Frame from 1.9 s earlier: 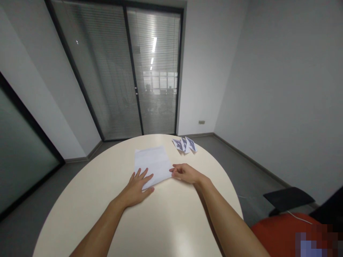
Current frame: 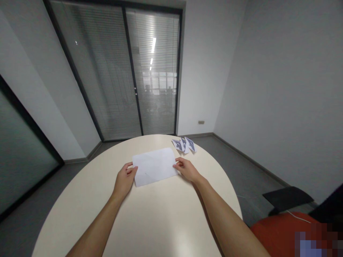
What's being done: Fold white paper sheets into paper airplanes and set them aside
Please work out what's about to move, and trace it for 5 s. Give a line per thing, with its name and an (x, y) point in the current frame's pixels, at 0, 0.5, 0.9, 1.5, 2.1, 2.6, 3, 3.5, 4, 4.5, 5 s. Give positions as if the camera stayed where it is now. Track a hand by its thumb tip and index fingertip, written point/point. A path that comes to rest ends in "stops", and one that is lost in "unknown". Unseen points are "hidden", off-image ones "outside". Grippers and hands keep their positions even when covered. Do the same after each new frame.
white paper sheet: (155, 166) (156, 169) (159, 172) (163, 181) (162, 182) (161, 183) (161, 183) (159, 183) (161, 182) (165, 180) (156, 174)
left hand: (139, 166)/(136, 164) (139, 172)/(139, 163) (147, 185)/(151, 174) (153, 186)/(156, 176) (157, 190)/(161, 177) (149, 181)/(153, 173) (158, 189)/(162, 178) (146, 178)/(147, 170) (157, 186)/(158, 175) (158, 194)/(161, 179) (155, 186)/(154, 175)
right hand: (173, 165)/(174, 164) (174, 168)/(172, 163) (175, 169)/(172, 162) (160, 181)/(158, 170) (163, 179)/(163, 167) (164, 176)/(165, 165) unknown

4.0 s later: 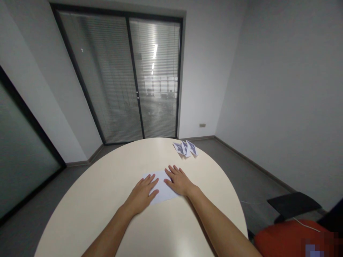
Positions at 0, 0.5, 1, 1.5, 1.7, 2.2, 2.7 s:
white paper sheet: (161, 186) (166, 184) (157, 178) (156, 178) (156, 176) (156, 175) (156, 173)
left hand: (157, 191)/(159, 180) (158, 199)/(162, 184) (155, 191)/(155, 179) (156, 191)/(155, 179) (155, 189)/(155, 179) (154, 187)/(155, 179) (150, 184)/(152, 181)
right hand: (164, 180)/(165, 169) (173, 174)/(172, 167) (164, 190)/(162, 175) (164, 192)/(161, 176) (165, 189)/(163, 173) (167, 186)/(163, 178) (173, 178)/(167, 178)

